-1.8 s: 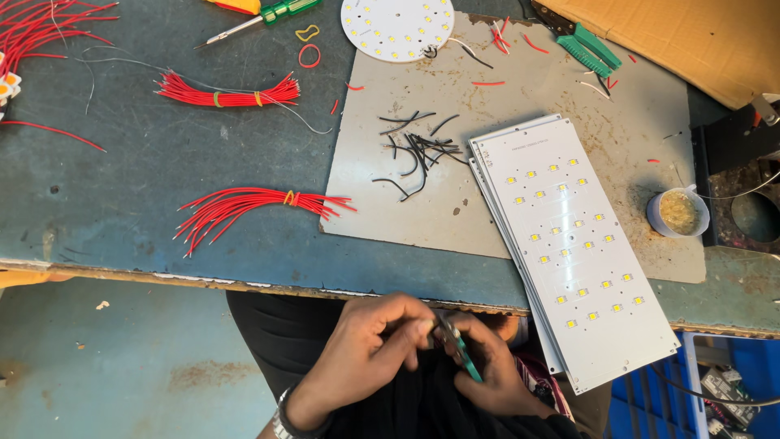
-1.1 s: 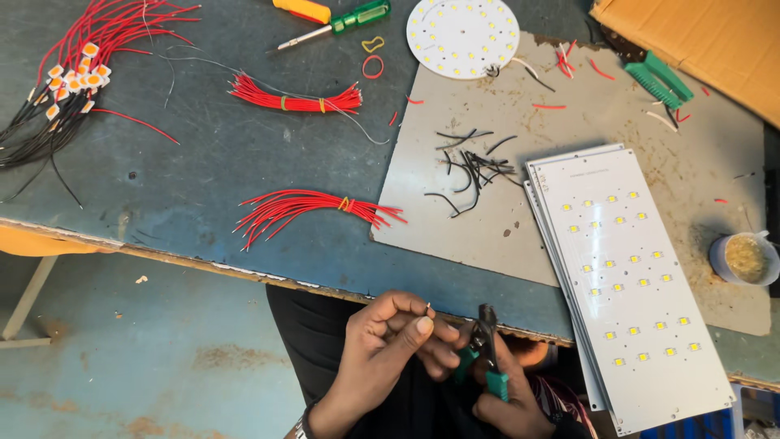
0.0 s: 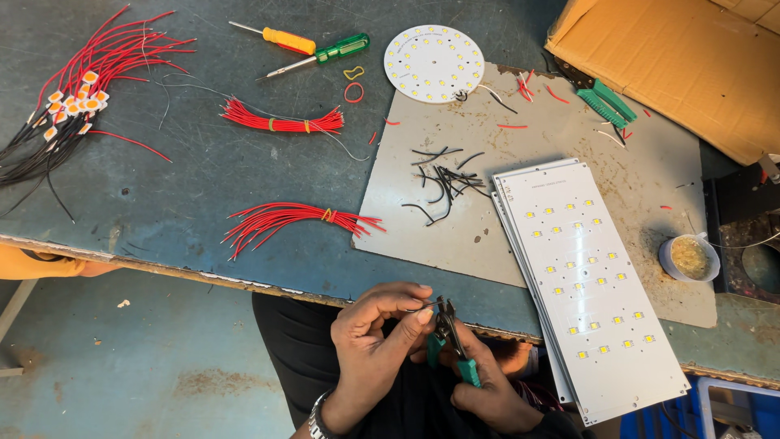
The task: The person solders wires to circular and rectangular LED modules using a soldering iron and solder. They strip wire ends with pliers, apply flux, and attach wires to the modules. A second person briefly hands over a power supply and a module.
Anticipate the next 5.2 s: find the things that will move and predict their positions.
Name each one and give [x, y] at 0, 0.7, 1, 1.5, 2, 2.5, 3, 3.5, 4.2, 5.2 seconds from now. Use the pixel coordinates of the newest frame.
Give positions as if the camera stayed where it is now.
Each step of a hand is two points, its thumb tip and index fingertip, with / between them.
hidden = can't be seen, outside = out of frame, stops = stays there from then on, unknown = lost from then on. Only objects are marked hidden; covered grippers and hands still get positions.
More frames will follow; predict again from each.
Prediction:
green-handled wire stripper: [448, 339] [452, 342] [452, 340] [452, 339] [450, 342] [451, 342] [451, 343] [452, 343] [453, 336] [441, 377]
short black wire: [429, 304] [432, 305] [432, 305] [432, 304] [431, 306] [433, 306] [433, 307] [433, 307] [432, 300] [410, 354]
left hand: [421, 313]/[419, 305] [428, 315]/[423, 306] [428, 316]/[423, 306] [428, 316]/[423, 306] [427, 318]/[421, 309] [428, 317]/[423, 309] [426, 317]/[423, 309] [427, 318]/[423, 308] [429, 310]/[423, 292] [405, 362]/[399, 353]
right hand: [460, 399]/[428, 317] [449, 379]/[431, 312] [449, 376]/[431, 320] [448, 372]/[431, 327] [447, 377]/[429, 322] [449, 380]/[430, 324] [447, 379]/[432, 327] [450, 380]/[431, 325] [453, 369]/[442, 335] [437, 405]/[429, 355]

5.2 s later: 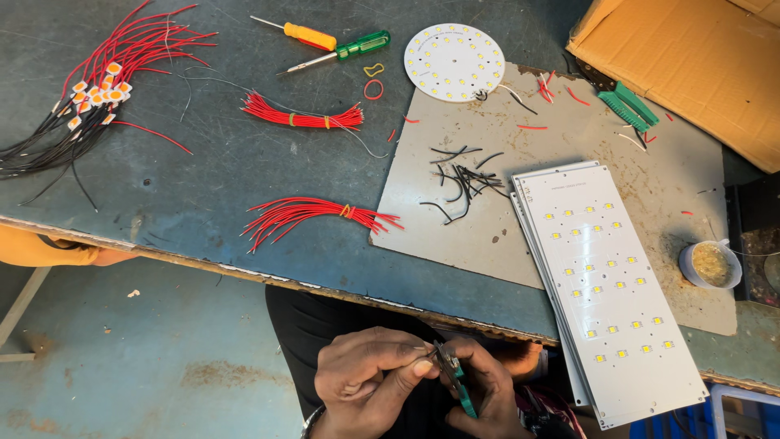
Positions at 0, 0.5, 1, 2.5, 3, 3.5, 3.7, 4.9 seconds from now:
green-handled wire stripper: [455, 377] [508, 383] hidden [597, 300] [700, 245] [639, 119] [650, 132] [655, 129]
short black wire: [430, 354] hidden hidden hidden hidden [495, 255] [502, 259] [541, 287]
left hand: [426, 362]/[420, 353] [416, 353]/[412, 326] unknown
right hand: [450, 404]/[443, 354] [490, 398]/[480, 354] [522, 370]/[514, 330] [580, 364]/[563, 290] [696, 230]/[654, 228] [613, 134]/[659, 98] [611, 142]/[661, 90] [550, 299]/[557, 286]

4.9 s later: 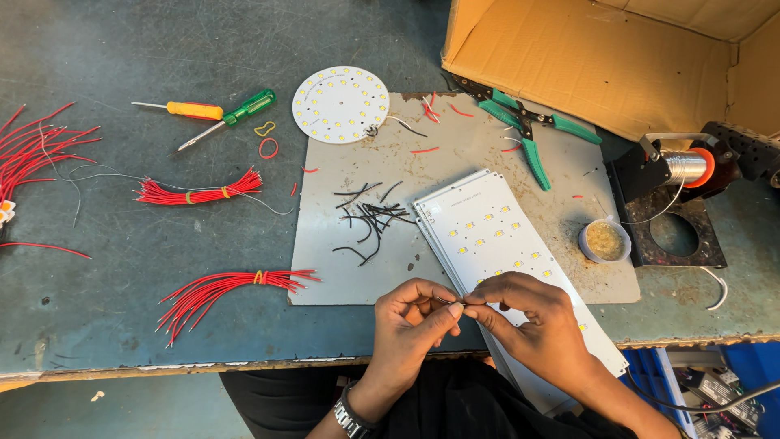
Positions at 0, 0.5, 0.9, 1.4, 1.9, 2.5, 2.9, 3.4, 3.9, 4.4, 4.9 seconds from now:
short black wire: [461, 302] [463, 320] [454, 319] [449, 315] [458, 309] [462, 313] [457, 312] [360, 260] [269, 211] stops
left hand: [456, 309]/[453, 303] [453, 324]/[445, 323] [448, 324]/[443, 322] [437, 315]/[434, 322] [451, 321]/[457, 303] [450, 316]/[453, 313] [442, 313]/[447, 311] [301, 233]/[286, 255] [342, 233]/[343, 223] [349, 228]/[332, 258] [387, 245]/[375, 240]
right hand: [469, 313]/[473, 299] [473, 317]/[477, 307] [460, 321]/[461, 310] [458, 322]/[461, 321] [471, 318]/[469, 316] [476, 320]/[474, 316] [467, 325]/[464, 302] [473, 308]/[466, 287] [488, 304]/[487, 283] stops

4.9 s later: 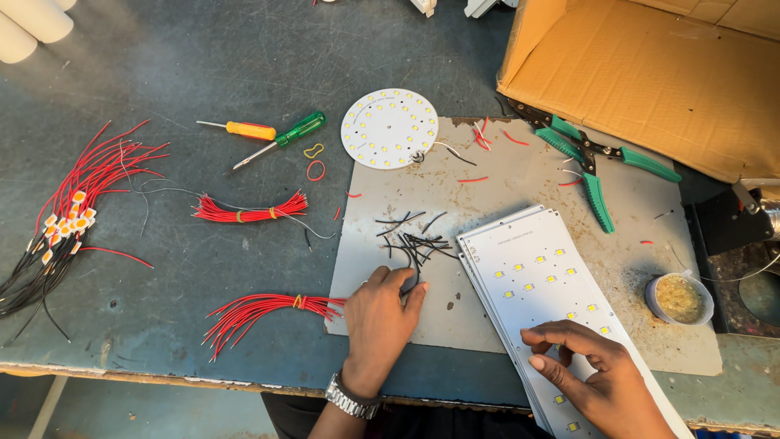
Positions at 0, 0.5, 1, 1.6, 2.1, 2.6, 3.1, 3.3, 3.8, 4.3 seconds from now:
green-handled wire stripper: [596, 161] [596, 161] [596, 161] [594, 164] [602, 220] [490, 377] [489, 384] stops
short black wire: hidden hidden hidden [386, 295] [404, 318] [446, 348] [447, 349] [448, 351] [450, 350] [454, 354]
left hand: [422, 285]/[410, 277] [441, 261]/[440, 248] [420, 247]/[419, 242] [387, 303]/[392, 303] [403, 326]/[406, 328] [442, 354]/[443, 351] [443, 359]/[442, 356] stops
right hand: [533, 363]/[527, 339] [541, 367]/[533, 342] [585, 222]/[601, 181] [569, 216]/[588, 142] [605, 279]/[579, 205] outside/[480, 347] outside/[475, 352] outside/[467, 367] outside/[468, 373] outside/[472, 387]

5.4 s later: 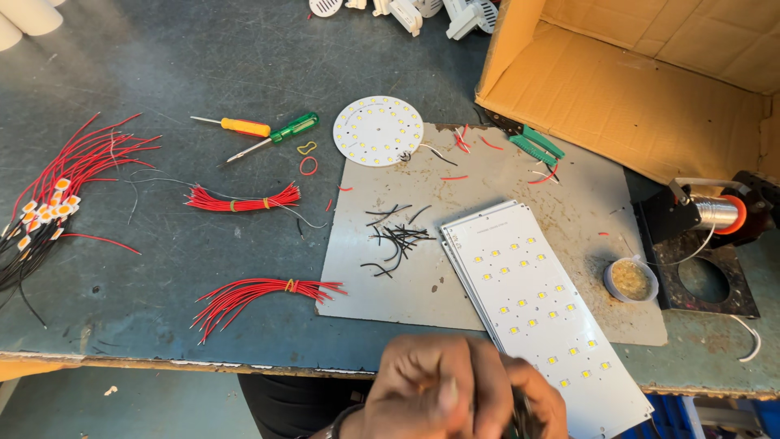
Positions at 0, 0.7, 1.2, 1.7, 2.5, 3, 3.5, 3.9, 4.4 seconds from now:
green-handled wire stripper: [522, 417] [528, 329] [555, 170] [555, 162] stops
short black wire: hidden [430, 312] [447, 315] [482, 344] [502, 324] [529, 330] [543, 331] stops
small cup of flux: [630, 280] [630, 280] [630, 280] [630, 280] [630, 280] [613, 295] [563, 333] [565, 336] [559, 335]
left hand: [443, 392]/[446, 425] [402, 298]/[412, 329] [447, 333]/[444, 345] [470, 348]/[469, 371] [489, 334]/[489, 327] [513, 342]/[513, 331] [525, 347]/[527, 340] stops
right hand: [517, 411]/[506, 382] [540, 403]/[498, 304] [540, 202]/[558, 157] [501, 367]/[486, 332] [601, 301]/[614, 300] [581, 315]/[670, 262] [541, 361]/[593, 299] [543, 365]/[607, 309] [546, 368]/[571, 306]

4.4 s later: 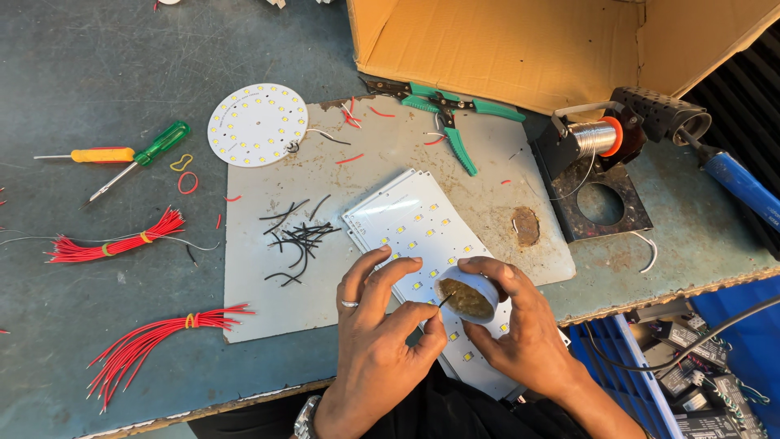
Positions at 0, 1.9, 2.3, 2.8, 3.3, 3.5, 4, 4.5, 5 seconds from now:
short black wire: [445, 299] [344, 225] [339, 235] [343, 237] [344, 234] [343, 233] [345, 231] [346, 232] [355, 217]
small cup of flux: [468, 295] [505, 212] stops
blue soldering iron: [737, 180] hidden [618, 149] [587, 141] [567, 128] [558, 123] [559, 130] [563, 143] [461, 133]
left hand: [432, 319]/[430, 316] [334, 239]/[332, 226] [330, 246]/[325, 237] [333, 249]/[328, 242] [333, 246]/[328, 241] [333, 245]/[328, 240] [335, 244]/[330, 238] [335, 245]/[333, 236] [348, 228]/[343, 223]

